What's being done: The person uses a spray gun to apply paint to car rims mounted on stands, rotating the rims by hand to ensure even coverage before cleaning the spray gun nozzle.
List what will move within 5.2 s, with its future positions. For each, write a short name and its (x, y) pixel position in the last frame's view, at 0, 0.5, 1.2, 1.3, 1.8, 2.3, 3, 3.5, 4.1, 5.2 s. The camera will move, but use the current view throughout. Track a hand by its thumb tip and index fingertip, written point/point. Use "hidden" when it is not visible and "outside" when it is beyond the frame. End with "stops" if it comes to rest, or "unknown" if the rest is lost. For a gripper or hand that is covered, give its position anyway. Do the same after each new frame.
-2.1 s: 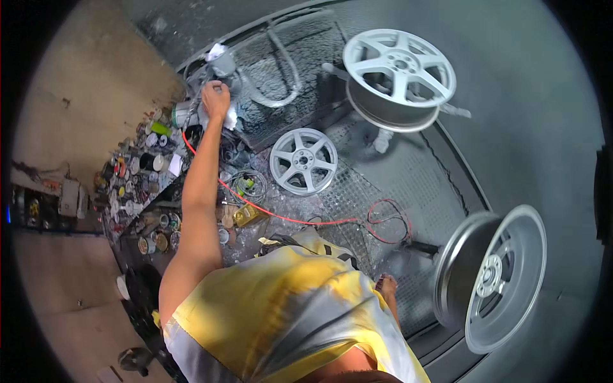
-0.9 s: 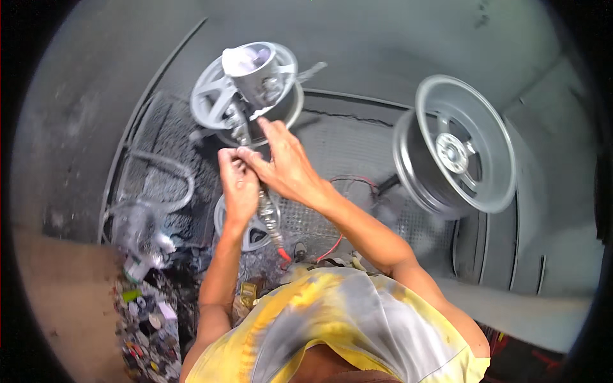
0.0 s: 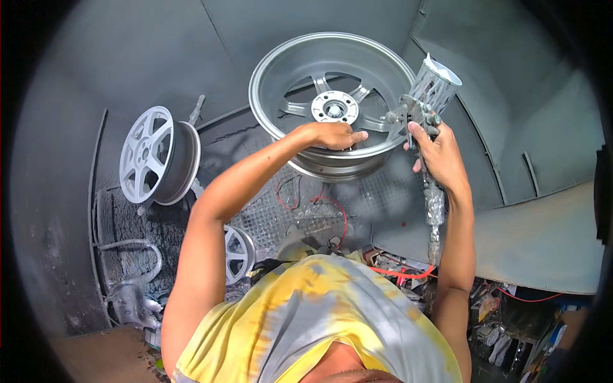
paint spray gun with cup: (420, 110) (376, 134) (405, 111) (408, 116) (396, 120) (407, 119) (410, 113) (413, 109) (407, 105) (404, 103)
white six-spoke car rim: (334, 108) (333, 105) (318, 84) (330, 101) (339, 116) (340, 120) (337, 126) (335, 127) (338, 128) (337, 123)
left hand: (372, 137)/(352, 151) (333, 156)/(323, 164) (266, 188)/(283, 206) (299, 193)/(305, 206) (313, 175)/(327, 185) (270, 134)/(278, 142) (264, 142)/(267, 142) (263, 150)/(270, 154) (265, 154)/(272, 157) (265, 145)/(270, 147)
right hand: (410, 123)/(409, 120) (373, 153)/(371, 146) (393, 121)/(401, 119) (396, 127)/(403, 127) (388, 133)/(391, 137) (398, 131)/(401, 131) (399, 125)/(406, 125) (400, 120)/(408, 122) (394, 117)/(400, 117) (392, 116)/(395, 118)

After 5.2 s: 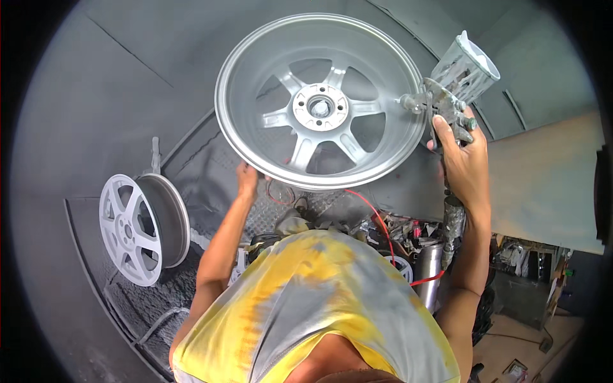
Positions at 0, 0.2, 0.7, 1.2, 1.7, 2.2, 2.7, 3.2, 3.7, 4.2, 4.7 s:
paint spray gun with cup: (446, 100) (452, 104) (450, 104) (399, 86) (344, 95) (342, 77) (430, 75) (403, 116) (433, 57) (407, 70) (397, 84)
left hand: (254, 160)/(260, 159) (239, 134)/(242, 131) (248, 143)/(250, 140) (250, 135)/(250, 129) (319, 187)/(325, 188) (268, 164)/(278, 169) (266, 156)/(275, 163) (264, 154)/(269, 164) (254, 143)/(259, 149) (277, 170)/(284, 175) (281, 176)/(294, 180)
right hand: (439, 117)/(436, 114) (441, 119)/(440, 115) (442, 121)/(442, 119) (394, 101)/(391, 96) (341, 116)/(341, 113) (335, 94)/(339, 94) (418, 87)/(425, 88) (404, 140)/(396, 128) (425, 70)/(419, 66) (411, 95)/(402, 89) (399, 102)/(391, 98)

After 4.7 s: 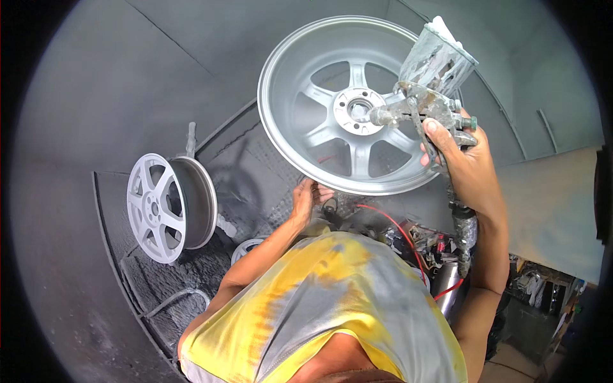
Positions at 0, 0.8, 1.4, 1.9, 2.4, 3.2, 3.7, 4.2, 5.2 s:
paint spray gun with cup: (429, 101) (437, 92) (445, 95) (448, 102) (449, 103) (443, 87) (457, 100) (397, 88) (557, 99)
left hand: (311, 177)/(323, 182) (327, 182)/(331, 185) (316, 176)/(321, 178) (309, 170)/(311, 170) (322, 179)/(326, 182) (285, 132)/(290, 132) (291, 139)/(297, 144) (342, 174)/(346, 177) (322, 169)/(321, 173)
right hand: (429, 121)/(422, 115) (443, 112)/(433, 108) (447, 113)/(439, 110) (452, 118)/(446, 121) (449, 118)/(441, 117) (436, 108)/(431, 105) (455, 125)/(449, 122) (377, 119)/(383, 111) (540, 104)/(544, 128)

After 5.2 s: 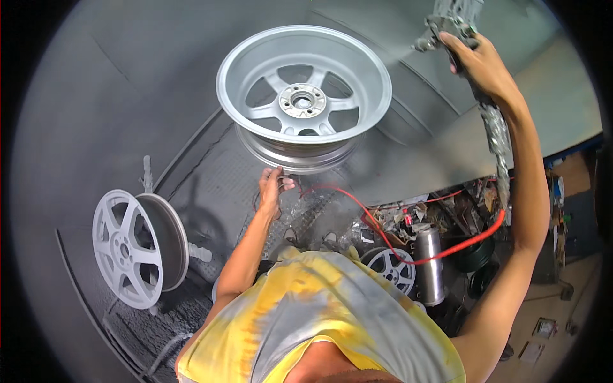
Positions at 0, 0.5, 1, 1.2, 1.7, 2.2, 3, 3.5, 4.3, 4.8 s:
paint spray gun with cup: (453, 29) (429, 80) (455, 84) (473, 145) (410, 209) (408, 211) (412, 208) (433, 204) (435, 206) (440, 209)
white six-spoke car rim: (303, 101) (302, 101) (303, 99) (294, 98) (287, 94) (287, 97) (273, 100) stops
left hand: (280, 167)/(279, 171) (314, 169)/(317, 171) (323, 164)/(329, 165) (305, 164)/(309, 166) (216, 102)/(223, 106) (228, 39)/(220, 58) (219, 47)/(202, 64) (222, 53)/(203, 76) (248, 36)/(226, 43) (285, 24)/(269, 25)
right hand: (441, 36)/(452, 53) (430, 100)/(429, 116) (442, 96)/(438, 90) (463, 152)/(460, 143) (403, 218)/(406, 208) (399, 220)/(403, 211) (404, 216)/(407, 209) (425, 213)/(427, 206) (425, 215)/(427, 208) (429, 213)/(433, 208)

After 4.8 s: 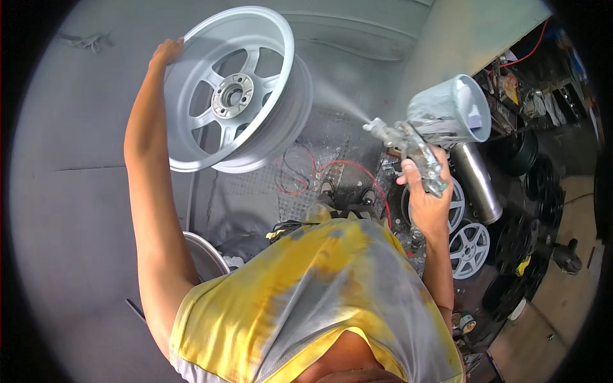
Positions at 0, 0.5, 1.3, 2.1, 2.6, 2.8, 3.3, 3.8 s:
paint spray gun with cup: (420, 147) (380, 169) (391, 190) (440, 141) (426, 120) (447, 94) (249, 284) outside
white six-spoke car rim: (233, 96) (235, 97) (226, 105) stops
left hand: (182, 39)/(172, 48) (229, 10)/(217, 13) (279, 46)/(281, 38) (288, 165)/(289, 151) (346, 236)/(340, 227) (367, 253)/(364, 244) (339, 306)/(317, 290) (294, 374)/(295, 370)
right hand: (404, 162)/(411, 149) (374, 188)/(379, 178) (385, 191)/(390, 177) (425, 151)/(428, 139) (424, 135)/(423, 134) (439, 120)/(436, 113) (260, 322)/(258, 310) outside/(261, 380)

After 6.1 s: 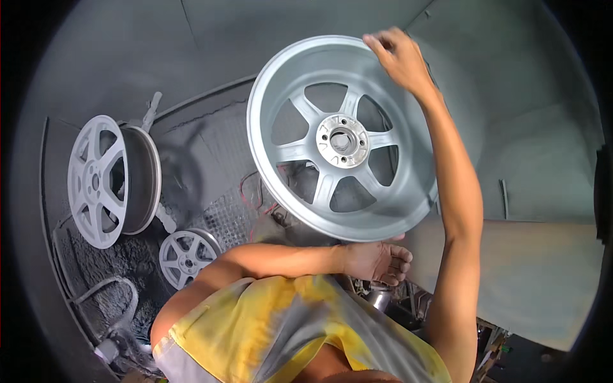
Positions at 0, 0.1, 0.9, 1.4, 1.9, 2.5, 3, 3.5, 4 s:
white six-spoke car rim: (342, 141) (338, 136) (386, 169) (432, 190) (341, 149) (328, 149) (331, 139) stops
left hand: (400, 235)/(404, 257) (400, 237)/(399, 255) (371, 240)/(377, 251) (322, 165)/(339, 169) (236, 139)/(247, 138) (252, 146)/(257, 147) (256, 230)/(260, 232) (212, 286)/(215, 281) (129, 355)/(125, 359)
right hand: (366, 43)/(373, 46) (350, 29)/(359, 33) (532, 30)/(511, 68) (496, 235)/(484, 220) (389, 175)/(383, 176) (370, 180)/(363, 186) (331, 254)/(330, 262) (323, 266)/(325, 269) (274, 269)/(277, 271)

